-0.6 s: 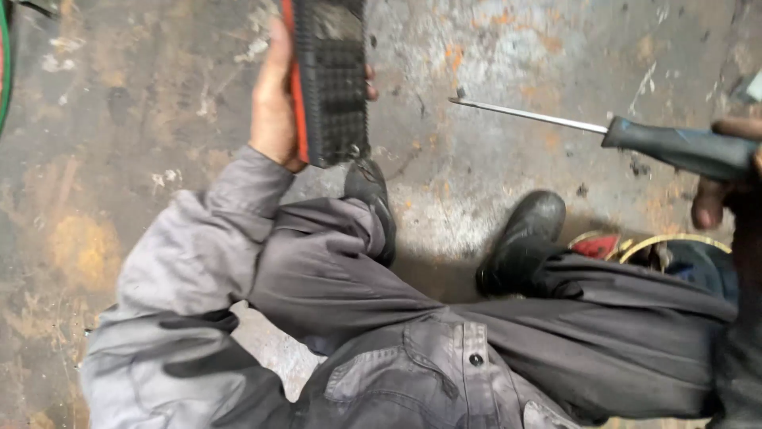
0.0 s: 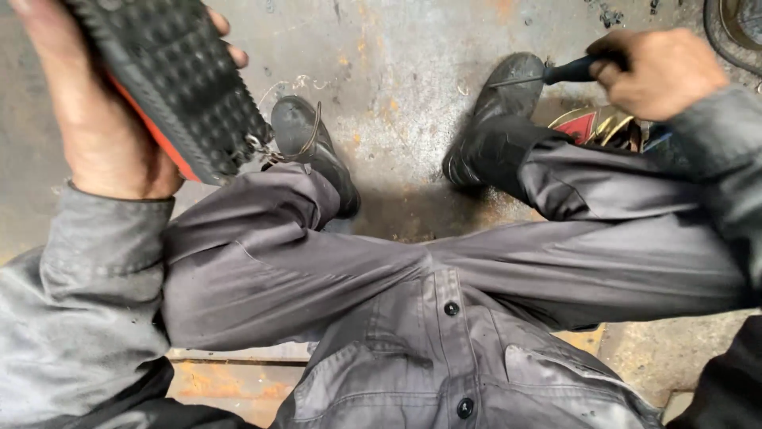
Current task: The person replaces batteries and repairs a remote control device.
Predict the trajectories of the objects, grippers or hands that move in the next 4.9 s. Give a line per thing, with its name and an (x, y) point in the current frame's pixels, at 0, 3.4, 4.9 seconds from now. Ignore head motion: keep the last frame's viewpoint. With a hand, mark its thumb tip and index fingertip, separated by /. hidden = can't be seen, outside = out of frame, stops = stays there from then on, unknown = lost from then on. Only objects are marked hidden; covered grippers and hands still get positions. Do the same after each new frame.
black and orange remote control: (173, 77) (170, 56) (162, 55)
black and blue screwdriver: (557, 74) (483, 2) (410, 30)
left hand: (38, 77)/(172, 29) outside outside
right hand: (595, 74)/(593, 59) (595, 36)/outside (505, 72)/outside

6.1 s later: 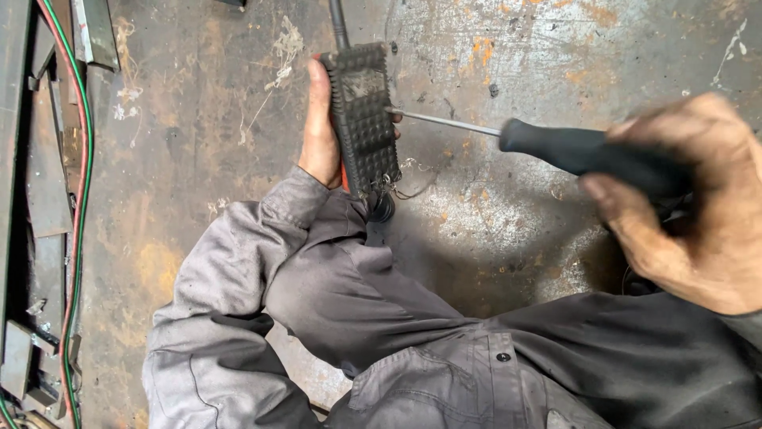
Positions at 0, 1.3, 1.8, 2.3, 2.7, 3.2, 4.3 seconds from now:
black and blue screwdriver: (536, 141) (552, 152) (541, 144) (551, 139) (546, 144) (549, 142) hidden
right hand: (596, 189)/(642, 137) (600, 190)/(672, 89) (609, 182)/(649, 97) (586, 204)/(663, 88) (605, 177)/(652, 116) (591, 210)/(657, 110) unknown

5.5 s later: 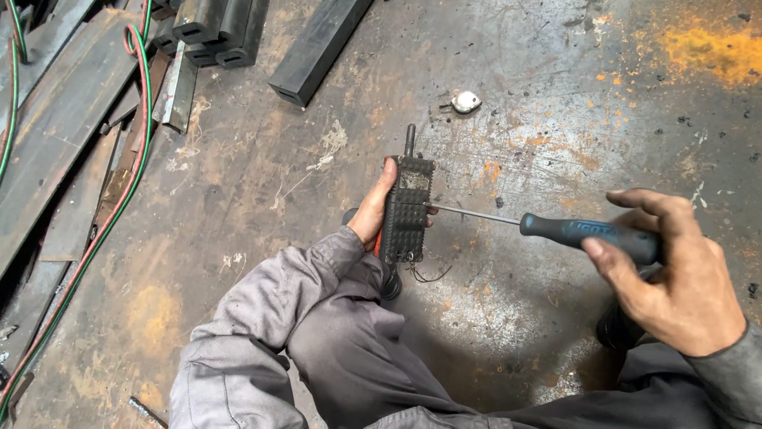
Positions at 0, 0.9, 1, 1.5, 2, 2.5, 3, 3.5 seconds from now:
black and blue screwdriver: (544, 226) (547, 228) (549, 233) (556, 237) (557, 241) (552, 242) (554, 244) (585, 249)
right hand: (594, 249)/(624, 199) (592, 255)/(623, 207) (604, 247)/(627, 208) (594, 272)/(648, 229) (596, 270)/(644, 215) (598, 280)/(627, 239) (592, 273)/(637, 215) (633, 293)/(654, 280)

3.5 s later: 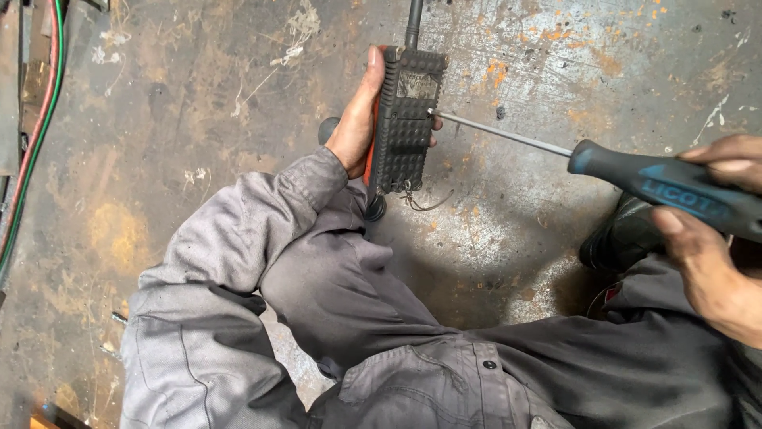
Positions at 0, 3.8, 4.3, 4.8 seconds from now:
black and orange remote control: (405, 119) (455, 122) (504, 131) (504, 131)
black and blue screwdriver: (601, 163) hidden (650, 207) (644, 196)
left hand: (367, 51)/(433, 80) (426, 87)/(475, 105) (459, 91)/(533, 116) (453, 102)/(525, 99)

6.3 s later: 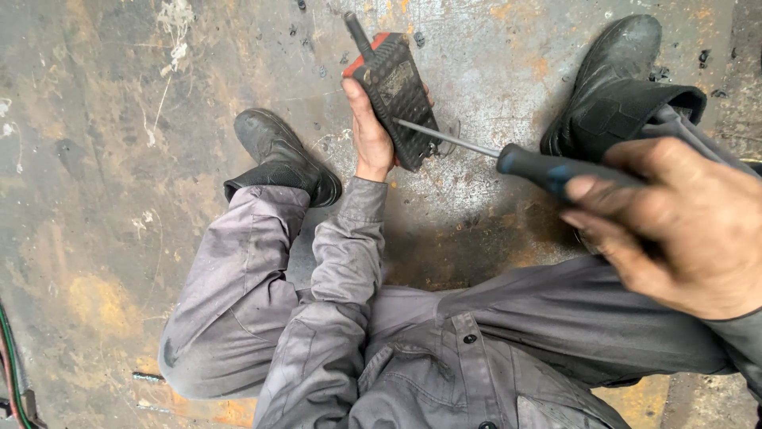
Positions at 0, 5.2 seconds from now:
black and orange remote control: (396, 100) (426, 116)
black and blue screwdriver: (526, 163) (560, 105)
left hand: (348, 96)/(389, 49) (378, 82)/(420, 76)
right hand: (574, 217)/(585, 181) (611, 121)/(642, 74)

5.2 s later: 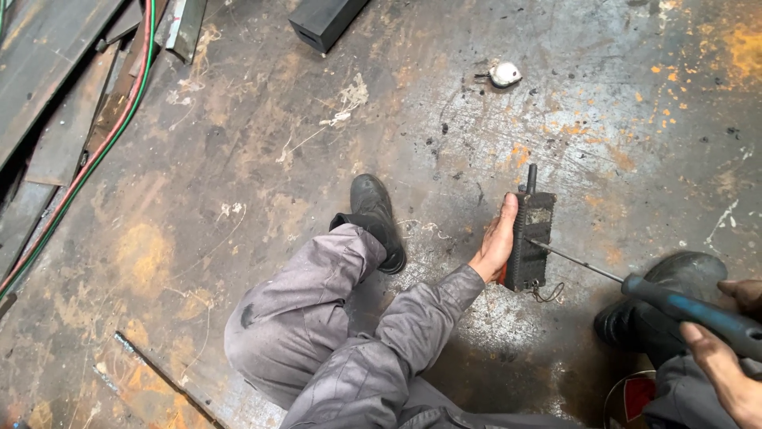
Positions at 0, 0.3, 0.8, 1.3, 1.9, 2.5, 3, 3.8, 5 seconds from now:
left hand: (509, 198)/(537, 210) (505, 199)/(532, 209) (500, 200)/(533, 210) (496, 200)/(534, 215) (497, 199)/(535, 214) (503, 203)/(540, 217) (500, 200)/(538, 216) (500, 199)/(539, 215) (496, 200)/(542, 224)
right hand: (687, 325)/(725, 301) (679, 325)/(723, 294) (699, 307)/(717, 290) (680, 314)/(726, 285) (693, 310)/(728, 293) (705, 313)/(721, 294) (683, 317)/(746, 276) (708, 312)/(725, 296) (670, 349)/(733, 316)

